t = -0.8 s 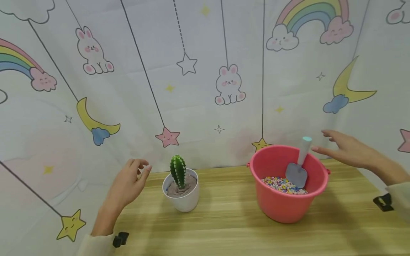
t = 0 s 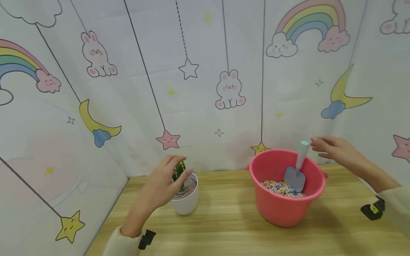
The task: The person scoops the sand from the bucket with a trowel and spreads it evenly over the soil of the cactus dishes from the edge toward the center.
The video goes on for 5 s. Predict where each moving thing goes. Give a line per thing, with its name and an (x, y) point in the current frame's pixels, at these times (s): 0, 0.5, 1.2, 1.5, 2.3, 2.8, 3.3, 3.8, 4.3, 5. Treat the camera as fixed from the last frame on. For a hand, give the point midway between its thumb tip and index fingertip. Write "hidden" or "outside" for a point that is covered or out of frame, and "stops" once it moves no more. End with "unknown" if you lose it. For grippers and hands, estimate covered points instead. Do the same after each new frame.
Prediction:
light blue plastic trowel: (298, 169) (298, 169) (298, 169) (298, 169) (298, 170) (298, 167) (294, 159) (283, 163) (281, 166) (281, 172)
left hand: (187, 164) (222, 164) (255, 165) (259, 166) unknown
right hand: (305, 140) (299, 139) (295, 145) (294, 146) (292, 150) (293, 148) (285, 141) (271, 144) (268, 149) (266, 155)

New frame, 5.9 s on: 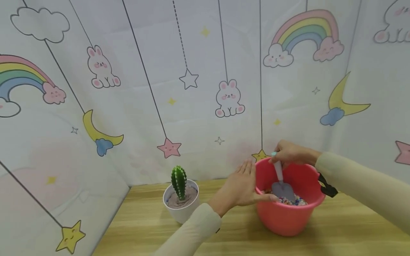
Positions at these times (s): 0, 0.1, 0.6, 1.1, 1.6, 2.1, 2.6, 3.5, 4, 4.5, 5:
light blue plastic trowel: (281, 181) (281, 181) (279, 184) (276, 186) (277, 188) (283, 185) (285, 185) (288, 184) (292, 174) (293, 163) (294, 162)
right hand: (265, 163) (265, 163) (263, 163) (263, 164) (266, 164) (276, 162) (282, 161) (293, 159) (301, 154) (304, 144) (306, 142)

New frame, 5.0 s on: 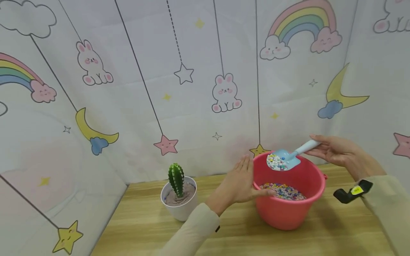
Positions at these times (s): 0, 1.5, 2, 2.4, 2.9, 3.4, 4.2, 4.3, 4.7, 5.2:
light blue plastic trowel: (291, 156) (283, 154) (274, 150) (262, 150) (246, 152) (235, 155) (220, 159) (219, 159) (215, 161) (208, 165)
right hand: (303, 136) (294, 135) (285, 132) (273, 131) (257, 133) (247, 136) (231, 139) (230, 140) (226, 142) (219, 145)

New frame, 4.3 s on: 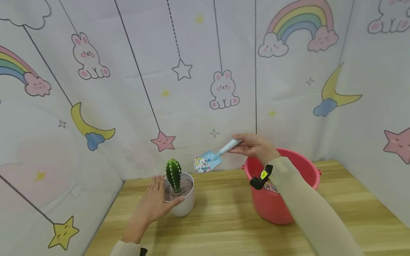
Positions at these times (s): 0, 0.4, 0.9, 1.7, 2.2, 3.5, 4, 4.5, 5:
light blue plastic trowel: (217, 156) (213, 157) (205, 161) (202, 168) (201, 168) (200, 164) stops
right hand: (228, 136) (224, 139) (216, 142) (212, 147) (211, 147) (208, 142) stops

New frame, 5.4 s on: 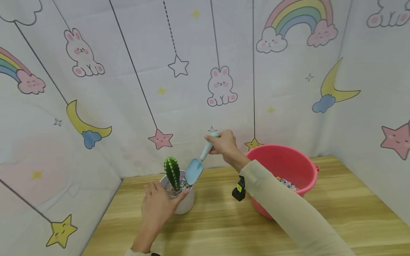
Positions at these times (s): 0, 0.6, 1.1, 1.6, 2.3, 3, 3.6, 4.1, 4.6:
light blue plastic trowel: (199, 161) (208, 149) (235, 139) (258, 139) (276, 145) (271, 154) (267, 164) (268, 167) (270, 173)
left hand: (168, 184) (176, 179) (213, 180) (233, 169) (250, 168) (254, 166) stops
right hand: (204, 139) (218, 126) (245, 116) (266, 112) (278, 119) (266, 129) (257, 145) (258, 148) (259, 152)

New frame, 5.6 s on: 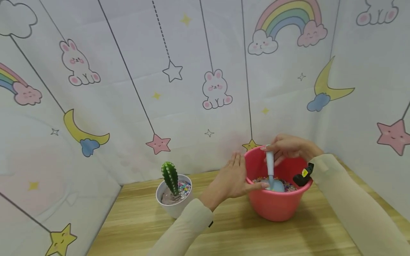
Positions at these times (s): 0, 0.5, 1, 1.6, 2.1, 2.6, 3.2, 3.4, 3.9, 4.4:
light blue plastic trowel: (271, 176) (267, 169) (275, 161) (277, 149) (278, 147) (277, 148) (274, 147) (273, 147) (266, 145) (253, 146)
right hand: (259, 154) (260, 144) (276, 138) (286, 128) (288, 126) (287, 127) (282, 126) (281, 127) (274, 126) (261, 126)

